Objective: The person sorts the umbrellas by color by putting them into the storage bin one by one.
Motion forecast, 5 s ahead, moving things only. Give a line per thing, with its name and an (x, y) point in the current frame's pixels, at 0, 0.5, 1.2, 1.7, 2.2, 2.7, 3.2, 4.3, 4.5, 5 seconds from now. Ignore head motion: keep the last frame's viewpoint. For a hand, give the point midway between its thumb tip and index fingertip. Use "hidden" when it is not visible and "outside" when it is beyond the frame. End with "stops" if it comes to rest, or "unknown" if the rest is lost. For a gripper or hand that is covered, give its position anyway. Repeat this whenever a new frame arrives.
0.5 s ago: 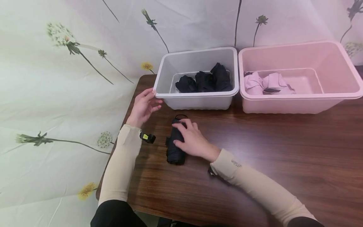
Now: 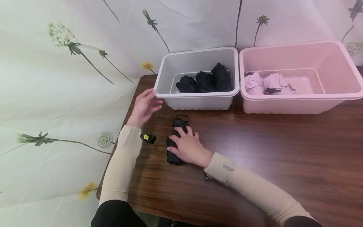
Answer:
black folded umbrella: (177, 142) (187, 145) (191, 145) (192, 146) (193, 146) (196, 144) (201, 138) (212, 122) (215, 118) (221, 107)
right hand: (161, 143) (170, 145) (181, 140) (182, 141) (183, 141) (185, 138) (189, 130) (199, 113) (202, 110) (211, 101)

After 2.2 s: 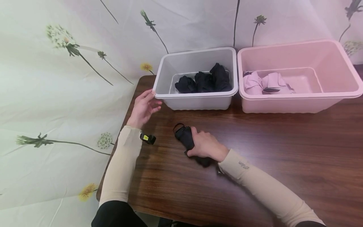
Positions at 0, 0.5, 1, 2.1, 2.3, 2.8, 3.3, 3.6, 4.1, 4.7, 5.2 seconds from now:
black folded umbrella: (193, 146) (195, 144) (200, 138) (211, 122) (213, 118) (220, 107) (223, 96) (221, 87) (221, 71) (213, 66) (207, 68)
right hand: (182, 141) (184, 138) (189, 130) (198, 113) (201, 110) (210, 101) (218, 92) (216, 84) (216, 71) (209, 67) (205, 67)

